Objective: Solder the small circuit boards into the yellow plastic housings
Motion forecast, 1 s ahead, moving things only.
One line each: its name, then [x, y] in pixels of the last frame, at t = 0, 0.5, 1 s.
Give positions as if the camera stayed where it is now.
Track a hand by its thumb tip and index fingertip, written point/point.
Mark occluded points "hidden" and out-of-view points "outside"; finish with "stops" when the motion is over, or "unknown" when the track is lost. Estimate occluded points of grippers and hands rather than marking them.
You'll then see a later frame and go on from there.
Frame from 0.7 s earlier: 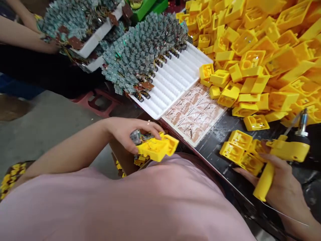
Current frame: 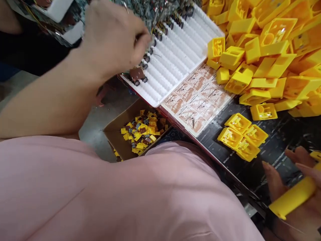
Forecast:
yellow soldering gun: [301, 191] [317, 183] hidden
left hand: [153, 39]/[147, 41] [201, 106]/[202, 104] [201, 123]/[207, 110]
right hand: [249, 165]/[286, 160] [262, 169]/[268, 173] unknown

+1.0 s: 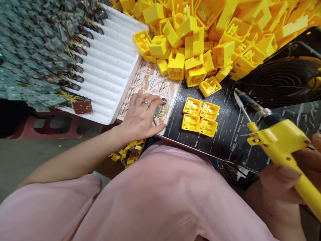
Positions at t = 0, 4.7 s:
small green circuit board with wires: [158, 112] [176, 125]
left hand: [163, 119]/[163, 106] [181, 123]/[178, 127]

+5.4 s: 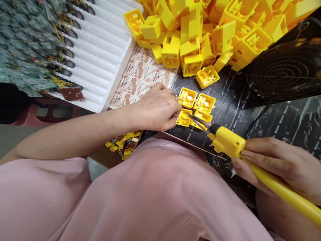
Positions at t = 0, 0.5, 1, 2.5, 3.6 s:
yellow soldering gun: [246, 159] hidden hidden [245, 140] [256, 145]
small brown circuit board: [72, 94] [72, 94] [28, 70] hidden hidden
left hand: [173, 115]/[168, 119] [139, 97]/[142, 89] outside/[31, 52] [181, 90]/[179, 97] [177, 92]/[172, 98]

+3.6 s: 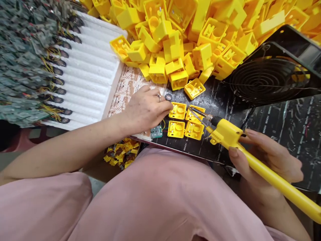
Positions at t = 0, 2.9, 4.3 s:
yellow soldering gun: [243, 153] [230, 131] [265, 159]
left hand: [168, 107]/[164, 111] [182, 100]/[184, 105] [189, 104]/[185, 107]
right hand: [224, 146]/[247, 130] [194, 137]/[212, 129] [240, 143]/[262, 132]

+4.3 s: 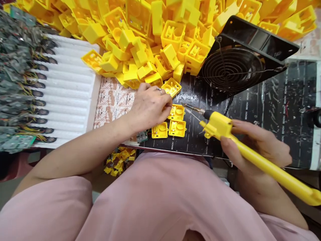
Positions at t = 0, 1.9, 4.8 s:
yellow soldering gun: [238, 146] [228, 149] [233, 174]
left hand: [168, 104]/[167, 107] [169, 108]/[165, 113] [170, 126]/[163, 131]
right hand: [217, 135]/[230, 121] [206, 144]/[213, 146] [214, 169]/[220, 170]

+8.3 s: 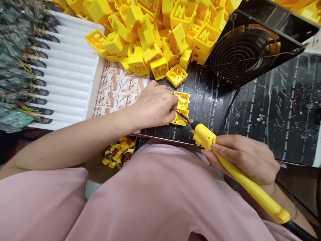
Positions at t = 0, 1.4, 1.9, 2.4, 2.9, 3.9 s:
yellow soldering gun: [226, 161] [251, 148] [244, 139] [205, 107] [183, 90] [206, 104]
set of four yellow housings: [178, 109] [154, 113] [103, 162] hidden hidden hidden
yellow plastic housing: [177, 76] [177, 76] [177, 76] [177, 76] [157, 109] [167, 115]
handful of yellow housings: hidden [138, 62] [138, 62] [152, 51] [137, 77] [137, 77]
left hand: [170, 109]/[166, 113] [146, 127]/[158, 110] [107, 166]/[113, 161] [163, 72]/[168, 59] [154, 100]/[158, 100] [168, 123]/[171, 97]
right hand: [205, 149]/[213, 153] [231, 137]/[259, 128] [233, 141]/[261, 119] unknown

